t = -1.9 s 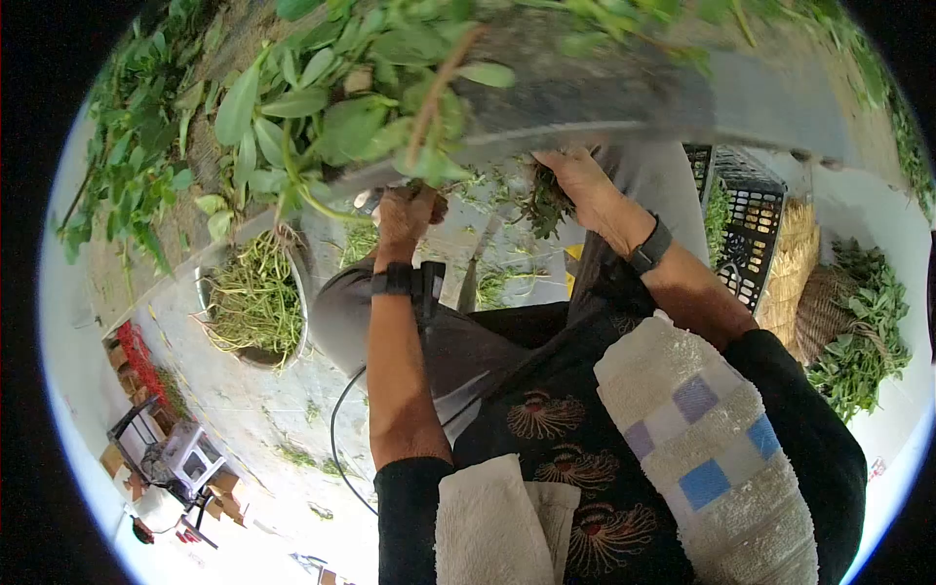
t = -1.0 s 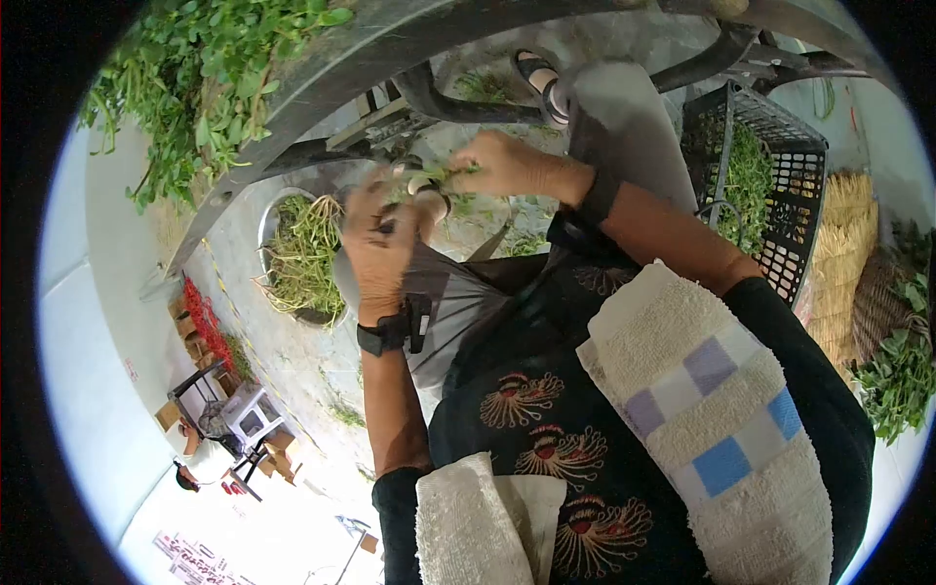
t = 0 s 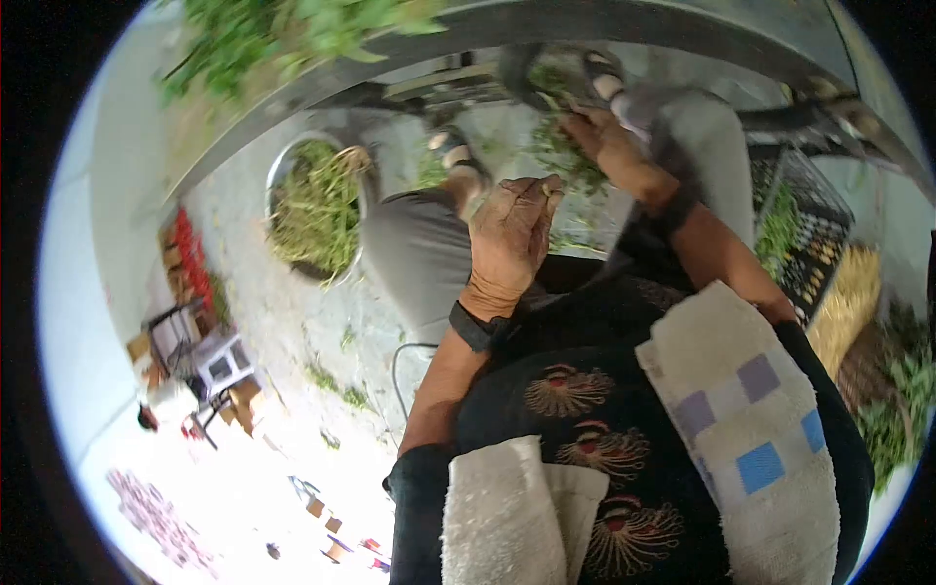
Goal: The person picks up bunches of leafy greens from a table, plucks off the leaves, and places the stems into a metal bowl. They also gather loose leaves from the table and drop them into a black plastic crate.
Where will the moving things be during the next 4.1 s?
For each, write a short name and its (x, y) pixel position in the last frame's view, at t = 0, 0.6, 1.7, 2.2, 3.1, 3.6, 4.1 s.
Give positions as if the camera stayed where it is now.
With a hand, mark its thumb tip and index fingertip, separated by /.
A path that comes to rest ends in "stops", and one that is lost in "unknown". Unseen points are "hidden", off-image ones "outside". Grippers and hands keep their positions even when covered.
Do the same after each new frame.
handful of leafy sprigs: (567, 149) (564, 190) (586, 197) (597, 198) (610, 208) (615, 208) (620, 203)
small green sprig: hidden hidden (264, 48) (375, 123) hidden hidden hidden
left hand: (540, 198)/(540, 193) (493, 169)/(492, 178) (283, 63)/(242, 46) (339, 132)/(361, 120) (382, 146)/(365, 120) unknown
right hand: (562, 123)/(559, 121) (537, 171)/(538, 166) (552, 165)/(574, 178) (566, 162)/(572, 175) (587, 162)/(601, 183) (586, 158)/(607, 182) (589, 152)/(608, 177)

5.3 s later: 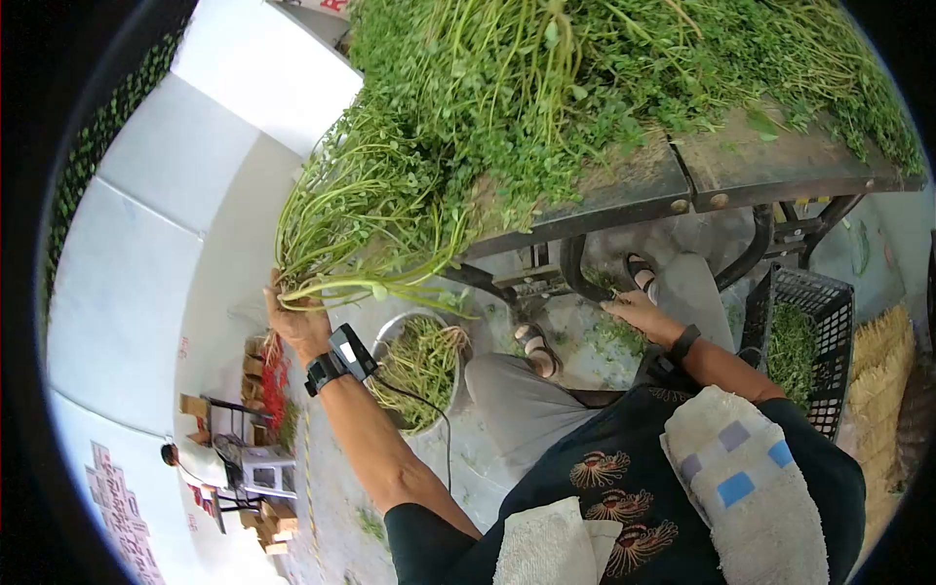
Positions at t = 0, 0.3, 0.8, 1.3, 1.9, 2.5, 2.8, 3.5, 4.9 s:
long-stemmed leafy plant with root: (366, 219) (377, 247) (351, 228) (361, 201) (382, 212) (375, 234) (349, 241) (350, 236) (343, 240)
handful of leafy sprigs: (620, 331) (621, 332) (586, 340) (444, 221) (425, 185) (379, 203) (378, 202) (368, 216) (365, 238)
left hand: (264, 290)/(280, 265) (296, 318)/(297, 294) (267, 305)/(266, 280) (277, 254)/(287, 247) (302, 264)/(320, 256) (272, 304)/(279, 305) (253, 246)/(256, 242) (311, 229)/(320, 223) (311, 224)/(324, 223)
right hand: (604, 307)/(617, 318) (601, 303)/(617, 315) (565, 311)/(582, 322) (405, 205)/(418, 202) (384, 177)/(398, 169) (337, 198)/(349, 182) (337, 201)/(348, 190) (325, 209)/(340, 210) (324, 237)/(338, 236)

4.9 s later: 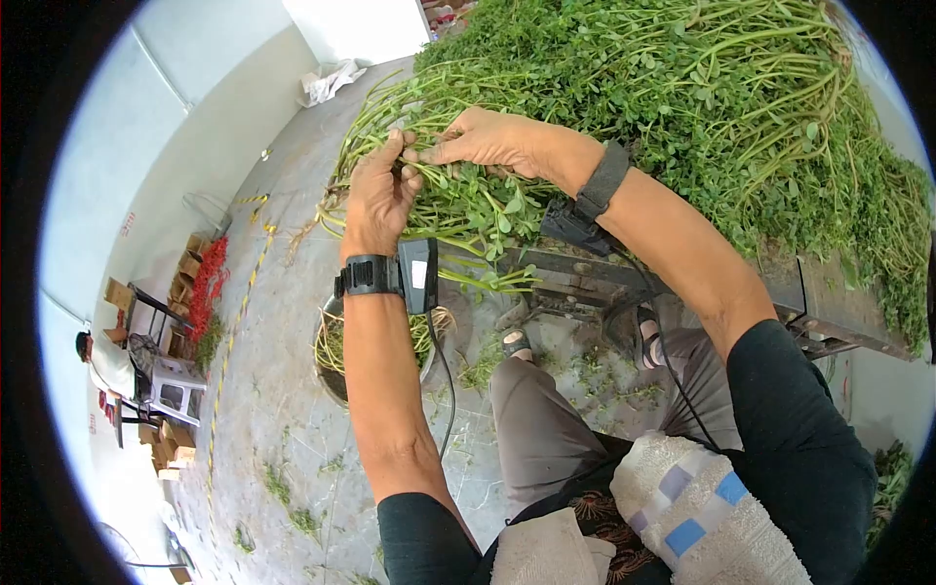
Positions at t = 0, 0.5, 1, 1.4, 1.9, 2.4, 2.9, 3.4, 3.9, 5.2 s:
long-stemmed leafy plant with root: (417, 173) (421, 175) (433, 163) (440, 160) (429, 153) (432, 153) (428, 158) (433, 151) (434, 153) (422, 156)
handful of leafy sprigs: (490, 193) (475, 191) (546, 135) (513, 129) (503, 167) (527, 181) (521, 205) (550, 166) (539, 206) (522, 197)
left hand: (394, 129)/(410, 137) (389, 130)/(404, 133) (389, 133)/(409, 142) (431, 89)/(417, 91) (432, 105)/(438, 115) (431, 130)/(444, 138) (433, 136)/(445, 142) (411, 127)/(426, 131) (423, 130)/(437, 136) (419, 143)/(433, 151)
right hand: (427, 160)/(440, 167) (430, 151)/(454, 147) (508, 88)/(518, 91) (478, 91)/(489, 88) (445, 137)/(456, 124) (462, 150)/(475, 143) (462, 166)/(476, 168) (521, 100)/(532, 117) (489, 173)/(489, 164) (491, 156)/(504, 161)

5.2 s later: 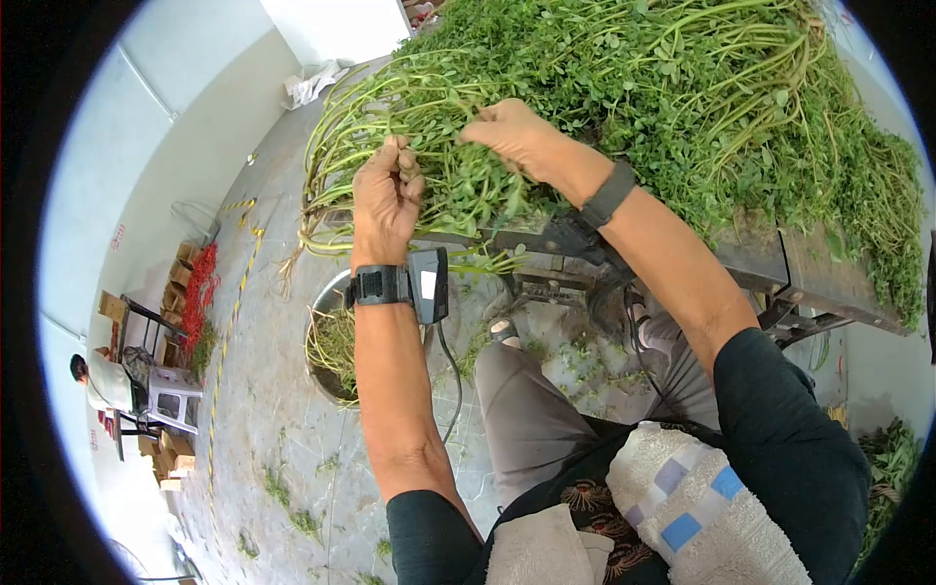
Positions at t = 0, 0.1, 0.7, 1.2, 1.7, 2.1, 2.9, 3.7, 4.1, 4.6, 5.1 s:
long-stemmed leafy plant with root: (395, 146) (392, 149) (400, 147) (423, 152) (432, 163) (430, 127) (403, 144) (386, 157) (394, 165) (403, 167) (472, 169)
handful of leafy sprigs: (490, 178) (502, 173) (504, 198) (539, 186) (541, 197) (573, 209) (510, 202) (496, 206) (517, 208) (580, 122) (821, 311)
left hand: (388, 132)/(402, 139) (395, 139)/(407, 152) (467, 159)/(453, 168) (368, 87)/(355, 93) (365, 127)/(349, 112) (376, 89)/(381, 68) (403, 150)/(424, 108) (391, 127)/(415, 132) (399, 134)/(424, 144) (376, 160)/(401, 175) (377, 159)/(397, 151)
right hand: (457, 141)/(472, 145) (472, 127)/(489, 136) (462, 145)/(472, 154) (531, 127)/(538, 143) (532, 134)/(531, 150) (578, 132)/(569, 146) (459, 146)/(480, 133) (467, 151)/(490, 139) (469, 170)/(484, 167) (609, 63)/(592, 69) (842, 289)/(841, 273)

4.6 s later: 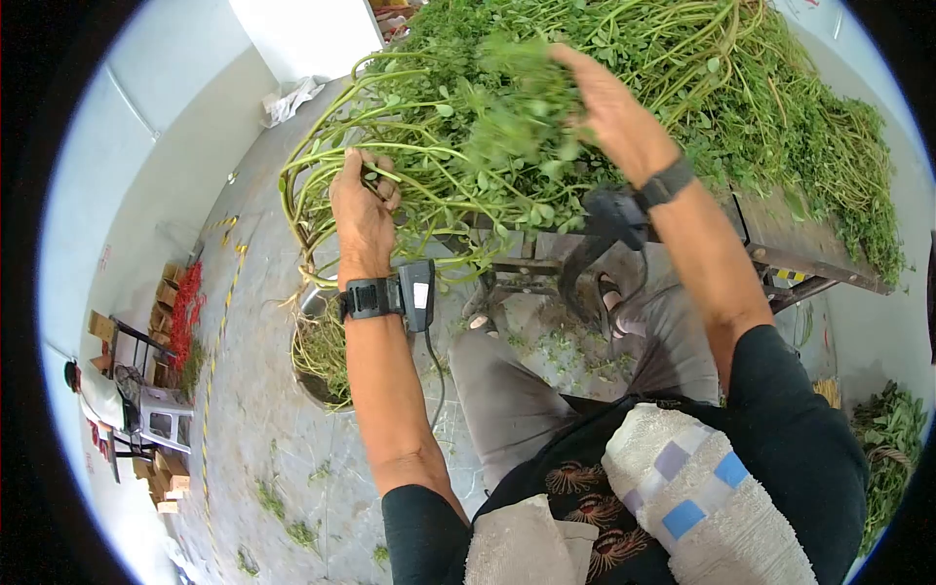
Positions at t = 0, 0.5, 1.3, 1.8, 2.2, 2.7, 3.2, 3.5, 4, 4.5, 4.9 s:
long-stemmed leafy plant with root: (373, 154) (437, 160) (420, 156) (418, 168) (412, 160) (426, 180) (407, 197) (391, 198) (403, 193) (410, 197) (411, 200)
handful of leafy sprigs: (524, 105) (783, 261) (751, 406) (751, 406) hidden hidden hidden hidden hidden hidden hidden
handful of leafy sprigs: hidden hidden hidden hidden hidden hidden hidden hidden (529, 243) (559, 204) (558, 279)
left hand: (351, 148)/(371, 160) (352, 152)/(369, 146) (353, 154)/(378, 166) (377, 186)/(385, 179) (384, 213)/(378, 198) (426, 213)/(440, 215) (448, 227)/(462, 230) (452, 231)/(465, 232) (457, 190)/(464, 204) (447, 196)/(464, 202) (456, 212)/(478, 212)
right hand: (538, 50)/(527, 58) (803, 238)/(800, 224) (788, 399)/(786, 402) (785, 388)/(780, 391) (777, 398)/(774, 403) (740, 296)/(734, 292) (501, 216)/(502, 208) (460, 223)/(467, 215) (481, 200)/(492, 217) (547, 131)/(532, 142) (526, 254)/(524, 242)

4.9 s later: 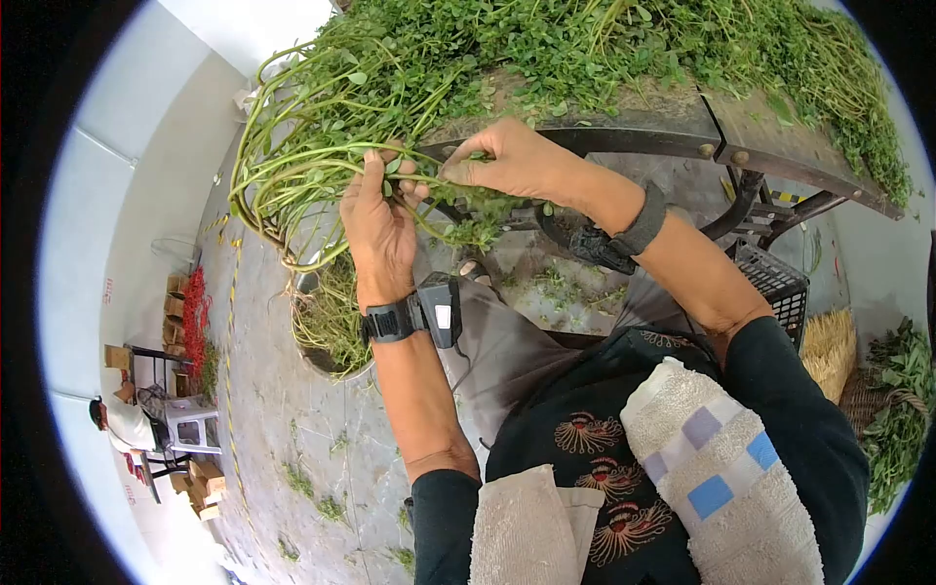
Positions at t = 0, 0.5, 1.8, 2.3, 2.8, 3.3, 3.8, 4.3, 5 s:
long-stemmed leafy plant with root: (322, 154) (317, 166) (319, 160) (318, 164) (315, 169) (319, 170) (320, 172) (315, 172) (305, 167)
handful of leafy sprigs: (490, 202) (482, 228) (508, 231) (528, 252) (514, 255) (531, 261) (529, 266) (543, 264) (518, 273)
left hand: (367, 153)/(394, 149) (382, 155)/(403, 153) (374, 170)/(397, 181) (326, 183)/(392, 152) (365, 183)/(401, 159) (362, 185)/(394, 162) (375, 184)/(401, 163) (354, 184)/(382, 169) (363, 194)/(390, 180)
right hand: (444, 180)/(451, 170) (448, 207)/(456, 196) (476, 158)/(488, 175) (460, 201)/(460, 205) (447, 204)/(456, 206) (464, 237)/(472, 233) (460, 223)/(473, 225) (487, 205)/(493, 234) (469, 228)/(485, 231)

